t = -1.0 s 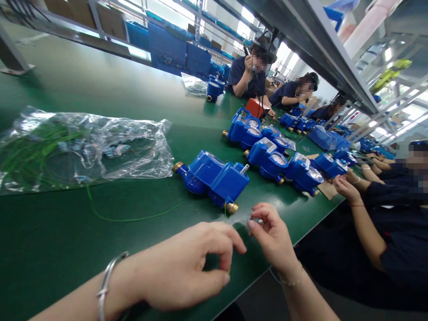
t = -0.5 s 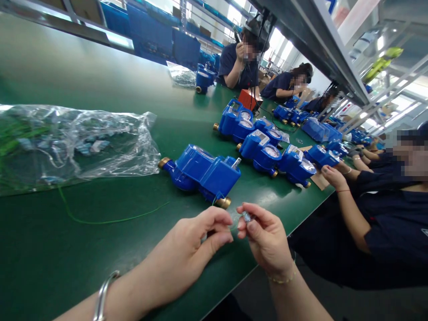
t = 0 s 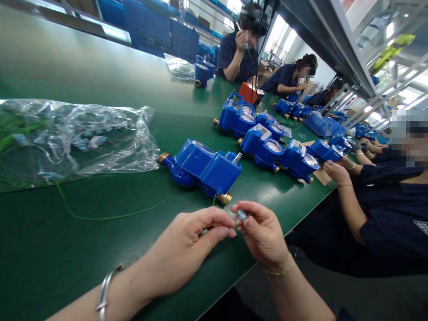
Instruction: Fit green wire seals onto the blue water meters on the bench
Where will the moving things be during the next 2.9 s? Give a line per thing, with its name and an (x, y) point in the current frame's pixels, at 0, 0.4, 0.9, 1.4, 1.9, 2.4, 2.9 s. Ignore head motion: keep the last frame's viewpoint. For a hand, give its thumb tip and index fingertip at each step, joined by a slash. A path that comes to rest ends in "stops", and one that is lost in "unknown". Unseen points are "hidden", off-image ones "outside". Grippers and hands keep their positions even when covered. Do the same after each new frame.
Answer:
light-blue seal with green wire: (240, 216) (240, 216) (241, 216) (241, 215) (240, 215) (233, 222) (230, 223)
left hand: (230, 230)/(237, 233) (227, 229)/(233, 230) (228, 230)/(234, 231) (227, 226)/(232, 228) (228, 225)/(231, 227) (226, 228)/(222, 219) (229, 221)/(229, 227)
right hand: (245, 224)/(242, 207) (244, 223)/(242, 208) (244, 223)/(241, 207) (242, 226)/(244, 203) (241, 227)/(244, 203) (230, 236)/(244, 205) (228, 233)/(242, 210)

